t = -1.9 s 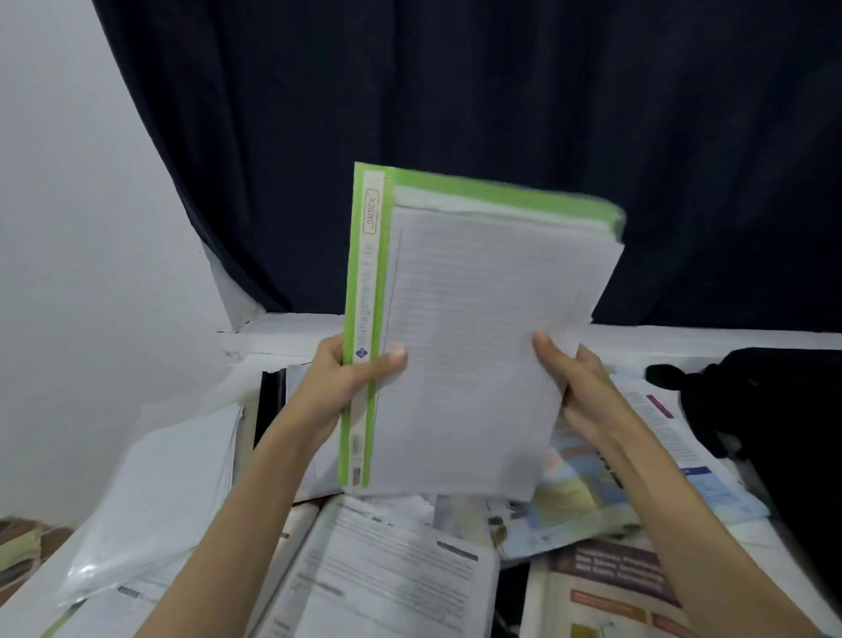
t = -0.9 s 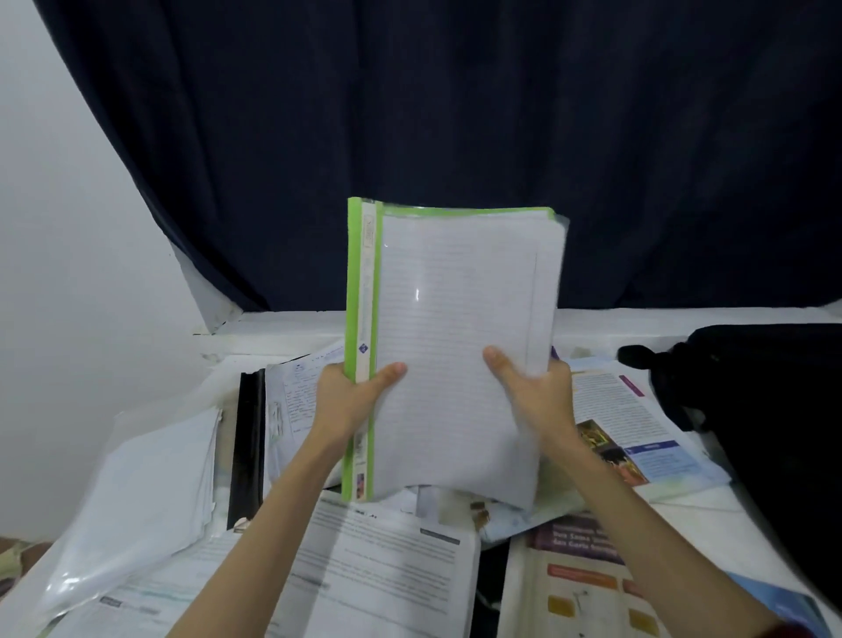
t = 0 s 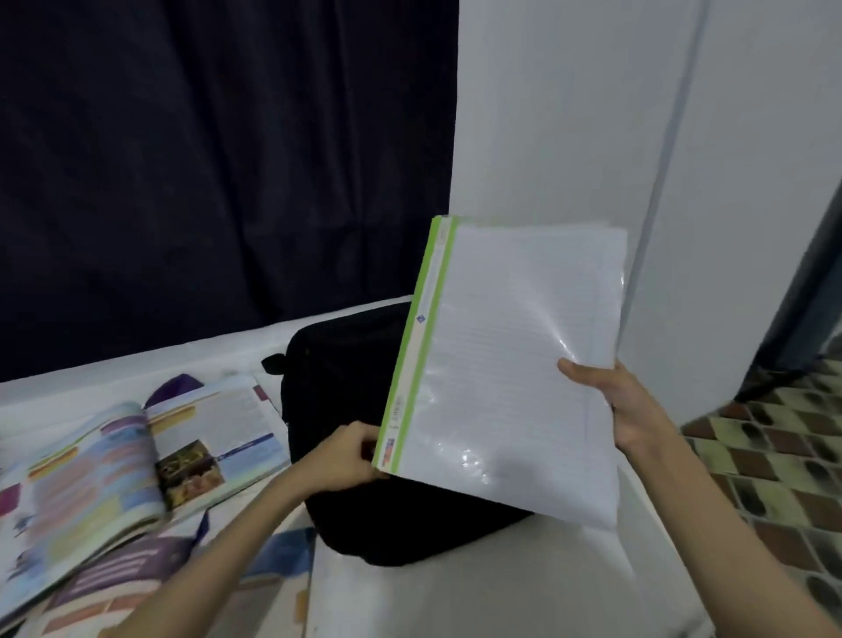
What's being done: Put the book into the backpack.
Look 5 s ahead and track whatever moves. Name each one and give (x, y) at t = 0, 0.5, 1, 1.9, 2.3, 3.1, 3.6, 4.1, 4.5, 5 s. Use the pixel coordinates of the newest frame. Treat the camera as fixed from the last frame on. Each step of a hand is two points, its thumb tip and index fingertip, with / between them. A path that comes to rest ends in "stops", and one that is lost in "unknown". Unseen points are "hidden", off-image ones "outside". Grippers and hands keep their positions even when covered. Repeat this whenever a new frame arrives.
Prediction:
green-edged file folder with papers: (507, 362) (516, 372) (500, 384) (467, 399) (456, 405) (421, 381) (406, 379) (403, 387) (397, 394) (431, 395)
black backpack: (368, 434) (409, 436) (442, 415) (445, 422) (444, 418) (445, 405) (439, 404) (435, 413) (434, 414) (117, 389)
left hand: (403, 472)/(409, 460) (310, 416)/(327, 424) (364, 282)/(362, 290) (405, 319)/(383, 329) (392, 285)/(386, 299) (392, 239)/(402, 230) (399, 238)/(406, 230) (393, 251)/(402, 245) (377, 264)/(387, 256) (280, 377)/(286, 368)
right hand: (560, 372)/(537, 341) (570, 365)/(529, 342) (511, 380)/(519, 384) (462, 398)/(469, 417) (519, 382)/(531, 393) (404, 393)/(398, 400) (387, 419)/(376, 412) (445, 420)/(440, 395) (440, 430)/(434, 413) (331, 344)/(336, 355)

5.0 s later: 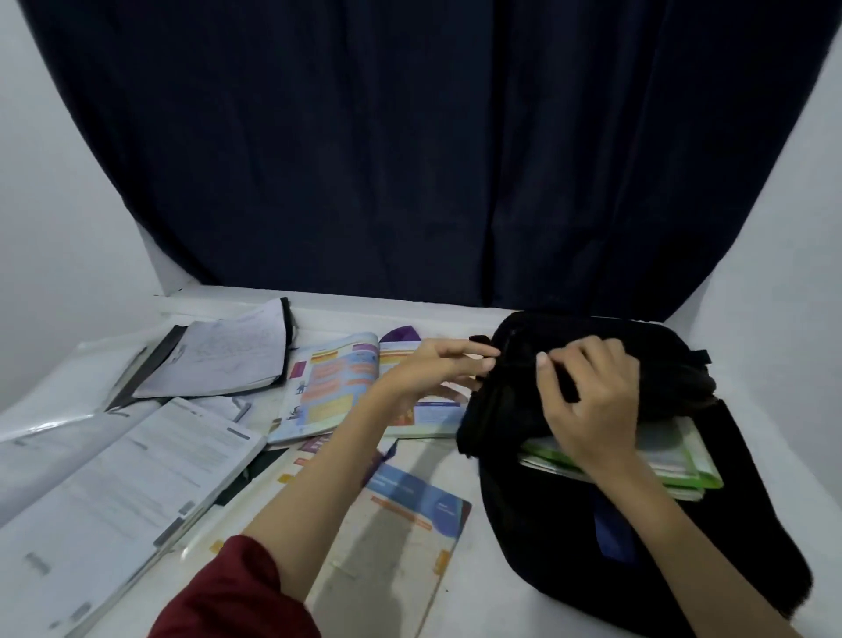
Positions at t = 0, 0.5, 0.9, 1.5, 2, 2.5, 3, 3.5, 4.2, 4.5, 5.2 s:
black-edged file folder with clear cover: (217, 355) (217, 355) (228, 355) (246, 351) (257, 367) (256, 342) (310, 319) (318, 319) (565, 341) (782, 396) (776, 429)
black backpack: (625, 460) (625, 460) (625, 460) (625, 460) (625, 460) (625, 460) (625, 460) (625, 460) (625, 460) (625, 460) (607, 488)
left hand: (493, 361)/(501, 355) (99, 396)/(106, 396) (86, 382)/(79, 385) (173, 379)/(197, 362) (190, 356)/(185, 359) (173, 343)/(182, 324) (211, 302)/(230, 297) (219, 341)/(238, 343) (401, 328)/(424, 344) (579, 531)/(578, 451) (511, 331)/(531, 334)
right hand: (553, 349)/(553, 361) (225, 346)/(237, 369) (140, 385)/(154, 388) (234, 300)/(229, 327) (267, 358)/(269, 359) (254, 325)/(274, 331) (274, 298)/(291, 291) (279, 342)/(292, 322) (531, 380)/(558, 344) outside (840, 472)/outside

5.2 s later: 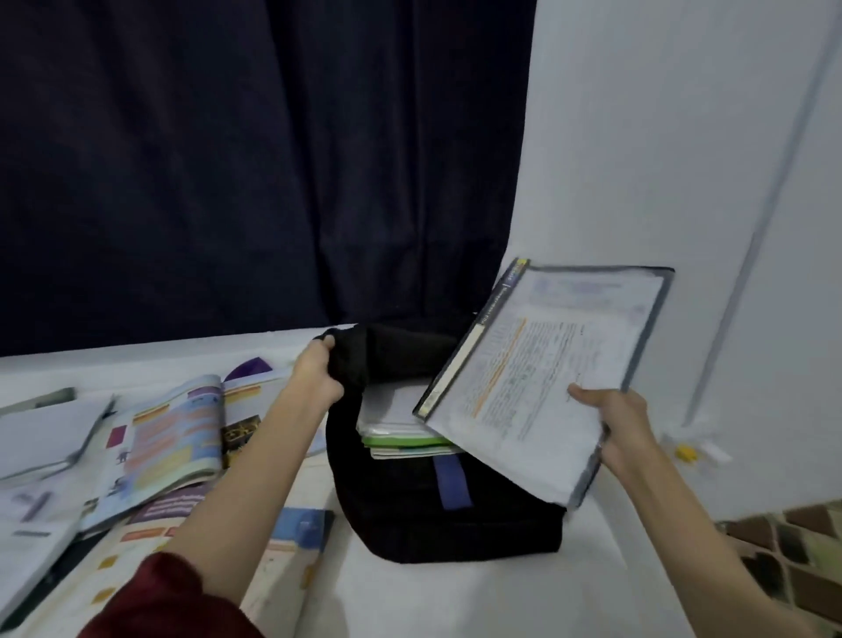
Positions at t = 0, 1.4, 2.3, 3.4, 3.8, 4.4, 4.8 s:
black-edged file folder with clear cover: (546, 375) (479, 422) (477, 416) (431, 391) (424, 394) (336, 452) hidden
black backpack: (434, 454) (437, 425) (439, 411) (450, 415) (456, 421) (354, 372) (354, 372)
left hand: (338, 341)/(355, 340) (409, 276)/(407, 266) (376, 234)/(378, 230) (412, 237)/(420, 232) (411, 250)/(418, 246) (183, 422)/(190, 421) outside
right hand: (563, 391)/(571, 368) (552, 416)/(563, 432) (498, 455)/(515, 438) (433, 427)/(434, 399) (452, 435)/(455, 431) (246, 404)/(250, 412) outside

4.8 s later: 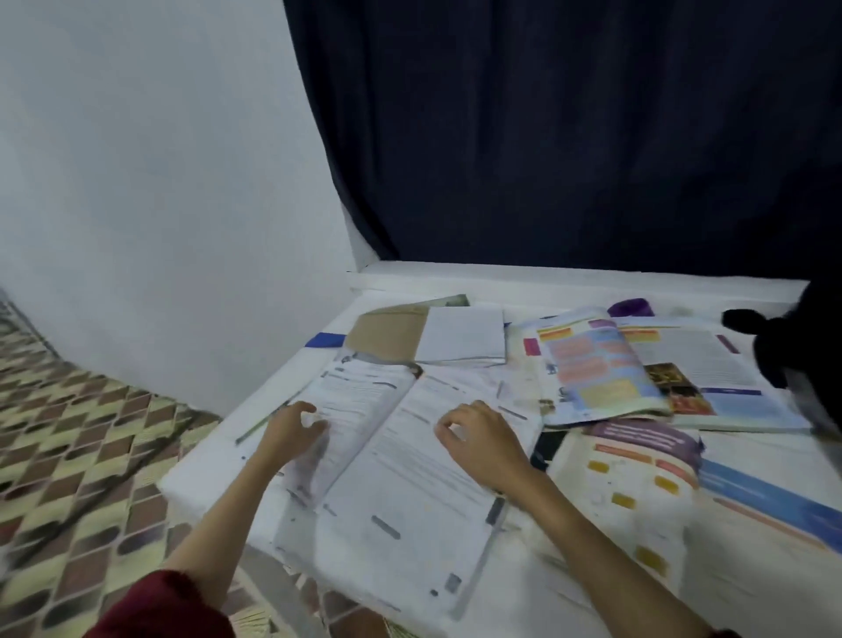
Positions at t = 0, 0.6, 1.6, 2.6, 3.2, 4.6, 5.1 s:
OMG Modul workbook: (368, 447) (369, 450) (449, 484) (453, 374) (556, 364) outside outside
black backpack: (805, 355) (805, 355) (805, 355) (805, 355) (805, 355) outside outside
left hand: (325, 424)/(313, 414) (300, 421)/(264, 419) (435, 444)/(423, 427) (405, 343)/(407, 324) (534, 326)/(537, 322) outside outside
right hand: (437, 423)/(435, 431) (375, 379)/(379, 398) (522, 443)/(532, 441) (512, 302)/(518, 303) (611, 358)/(617, 339) outside outside

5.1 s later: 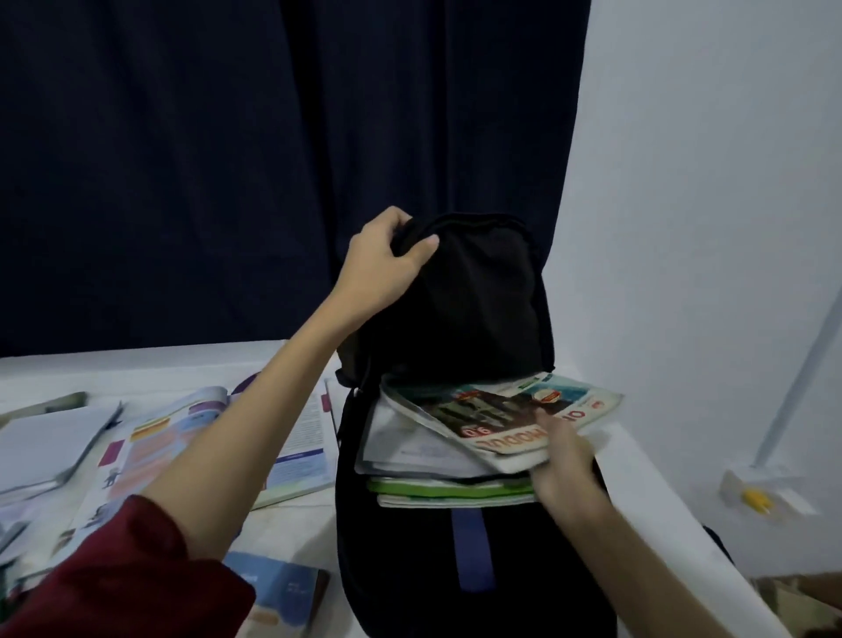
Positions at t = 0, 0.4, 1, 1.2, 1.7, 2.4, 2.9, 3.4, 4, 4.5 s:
OMG Modul workbook: (497, 414) (462, 408) (444, 424) (431, 414) (438, 411) (398, 414) stops
Bahasa Melayu Tingkatan 1 textbook: (204, 434) (204, 434) (204, 434) (204, 434) (204, 434) (204, 434) (199, 452) (198, 456) (173, 450) (267, 437)
black backpack: (460, 441) (463, 435) (468, 427) (469, 428) (469, 427) (462, 457) (410, 433) stops
left hand: (435, 234)/(419, 242) (443, 239)/(421, 258) (458, 234)/(433, 252) (462, 233)/(441, 249) (464, 235)/(448, 247) (370, 328)/(361, 337) (73, 495)/(60, 496) (85, 476)/(69, 467) (126, 406)/(143, 405) (229, 450)/(234, 433)
right hand: (527, 412)/(532, 408) (442, 422)/(439, 451) (423, 452)/(431, 419) (403, 434)/(425, 407) (463, 425)/(468, 401) (424, 339)/(428, 350) (167, 487)/(190, 494) (197, 455)/(211, 464) (160, 381)/(160, 417) (298, 440)/(327, 431)

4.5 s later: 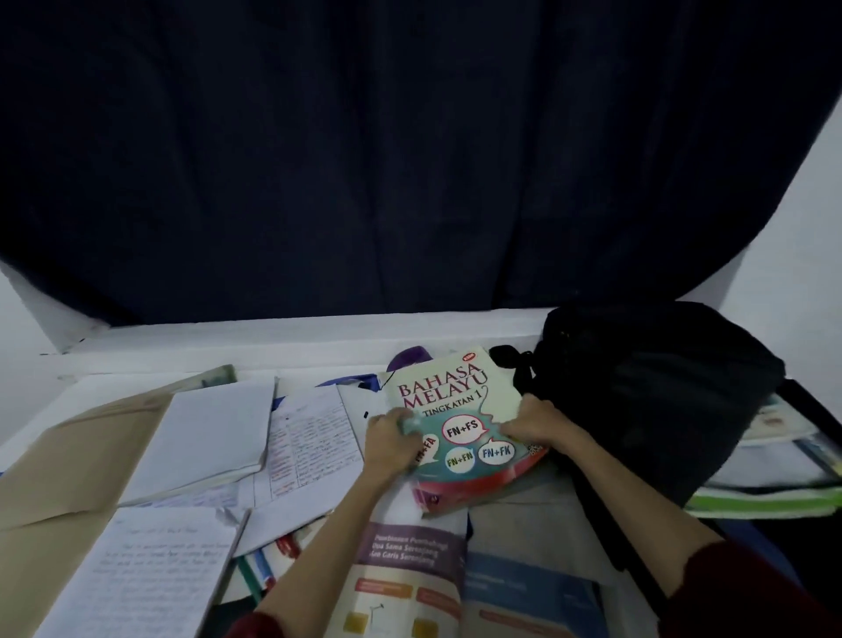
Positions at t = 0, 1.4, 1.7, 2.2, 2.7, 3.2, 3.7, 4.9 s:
Bahasa Melayu Tingkatan 1 textbook: (458, 424) (530, 396) outside outside outside outside (814, 399) (758, 391)
black backpack: (684, 428) (684, 428) (684, 428) (734, 508) (741, 465) (806, 449) (799, 435) (809, 433)
left hand: (421, 437)/(417, 418) (452, 370)/(459, 372) (651, 311)/(668, 255) (662, 473)/(613, 457) (647, 272)/(647, 304) outside outside/(831, 225) outside
right hand: (496, 429)/(513, 418) (565, 346)/(588, 249) (765, 370)/(761, 330) outside outside (782, 400)/(778, 389) (690, 413)/(685, 417) (721, 411)/(703, 397)

